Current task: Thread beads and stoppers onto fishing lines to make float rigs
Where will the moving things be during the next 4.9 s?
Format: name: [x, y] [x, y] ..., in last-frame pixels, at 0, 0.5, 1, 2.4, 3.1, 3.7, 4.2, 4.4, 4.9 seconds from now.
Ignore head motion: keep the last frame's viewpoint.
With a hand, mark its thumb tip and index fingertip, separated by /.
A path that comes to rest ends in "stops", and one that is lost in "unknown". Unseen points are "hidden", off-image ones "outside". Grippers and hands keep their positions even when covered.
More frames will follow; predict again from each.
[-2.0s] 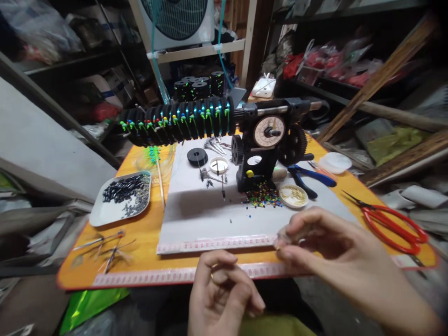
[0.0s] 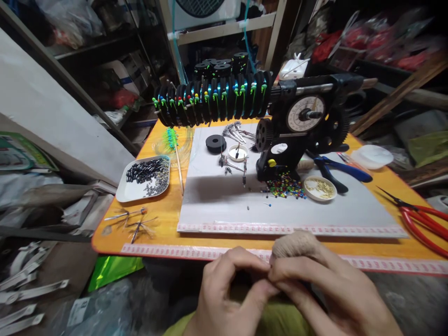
fishing line with beads and stoppers: [244, 175] [260, 184] [263, 190] [268, 186] [272, 185] [254, 188] [244, 187] [242, 183] [250, 184]
small brass swivel: [274, 270] [281, 264] [279, 262] hidden hidden hidden hidden hidden [278, 213]
left hand: [276, 287]/[271, 274] [269, 260]/[285, 263] [277, 266]/[262, 248] [257, 235]/[263, 232] [295, 229]/[322, 205] [264, 223]/[275, 228] [260, 219]/[268, 222] [262, 210]/[268, 214] [275, 212]/[281, 215]
right hand: [278, 275]/[268, 279] [301, 279]/[301, 288] [287, 257]/[297, 258] [303, 244]/[306, 244] [314, 234]/[325, 231] [299, 225]/[315, 221] [297, 226]/[302, 233] [294, 227]/[281, 229] [291, 222]/[292, 216]

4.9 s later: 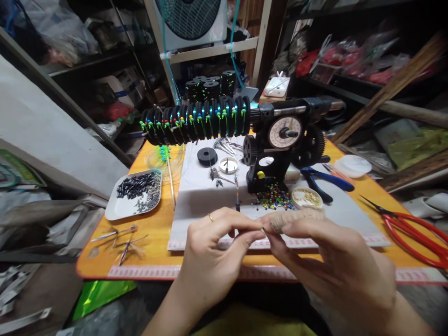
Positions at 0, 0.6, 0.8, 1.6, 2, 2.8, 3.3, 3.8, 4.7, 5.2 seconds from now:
small brass swivel: [264, 231] hidden hidden hidden [251, 229] [249, 238] [248, 243] [249, 242] hidden hidden
left hand: [260, 229]/[266, 234] [252, 222]/[254, 230] [252, 226]/[253, 236] [243, 232]/[244, 234] [245, 231]/[248, 232] [240, 245]/[250, 238] [243, 242]/[245, 246] [247, 245]/[250, 250] [249, 241]/[244, 238] [234, 246]/[247, 239]
right hand: [278, 238]/[276, 234] [262, 226]/[255, 225] [260, 236]/[256, 239] [261, 229]/[246, 229] [263, 232]/[252, 227] [265, 237]/[262, 243] [257, 242]/[253, 247] [251, 241]/[250, 251] [274, 245]/[260, 241] [259, 241]/[253, 242]

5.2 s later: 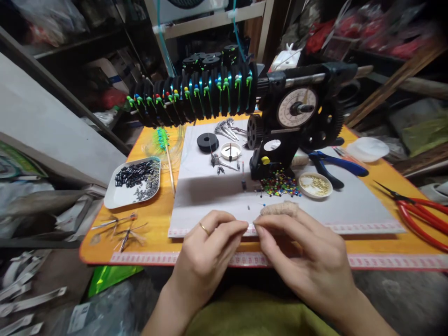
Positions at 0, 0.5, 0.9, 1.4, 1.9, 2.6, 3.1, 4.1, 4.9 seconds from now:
fishing line with beads and stoppers: [244, 181] [252, 183] [249, 185] [253, 185] [255, 188] [256, 187] [261, 186] [265, 185] [266, 181]
left hand: [236, 233]/[250, 227] [235, 224]/[238, 228] [225, 220]/[230, 224] [226, 223]/[229, 226] [223, 223]/[228, 223] [223, 224]/[227, 225] [222, 222]/[227, 224] stops
right hand: [263, 228]/[256, 229] [257, 225]/[252, 225] [251, 225]/[247, 224] [250, 226]/[245, 224] [252, 227]/[246, 222] [254, 226]/[247, 223] [263, 227]/[256, 222] [270, 225]/[262, 220] [271, 226]/[262, 219]

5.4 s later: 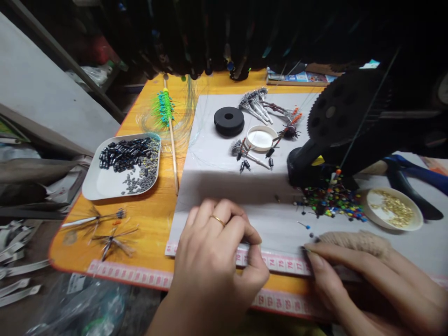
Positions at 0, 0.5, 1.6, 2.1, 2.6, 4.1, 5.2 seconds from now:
fishing line with beads and stoppers: [329, 192] [333, 214] [342, 241] [350, 240] [344, 251] [326, 250] hidden
left hand: [244, 241]/[251, 246] [292, 302]/[324, 310] unknown

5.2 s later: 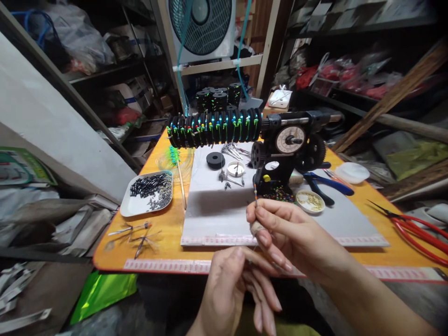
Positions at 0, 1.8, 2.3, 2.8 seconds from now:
fishing line with beads and stoppers: [255, 200] [245, 202] [243, 196] [241, 190]
left hand: [241, 248]/[275, 277] [187, 286]/[203, 293] [154, 202]/[154, 195] [167, 217]/[174, 215]
right hand: [253, 207]/[251, 221] [239, 289]/[223, 292] unknown

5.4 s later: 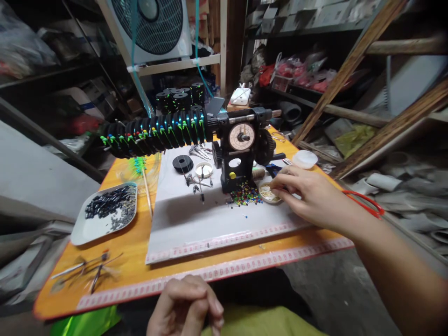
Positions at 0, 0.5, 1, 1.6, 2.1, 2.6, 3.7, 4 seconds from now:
small brass swivel: hidden hidden [267, 226] hidden hidden [230, 279] [228, 306] hidden
right hand: [276, 188]/[274, 194] [275, 190]/[274, 193] [274, 226]/[271, 230] [246, 235]/[237, 234] [244, 249]/[234, 246] [231, 281]/[230, 284] [231, 303]/[222, 311] [244, 295]/[234, 311]

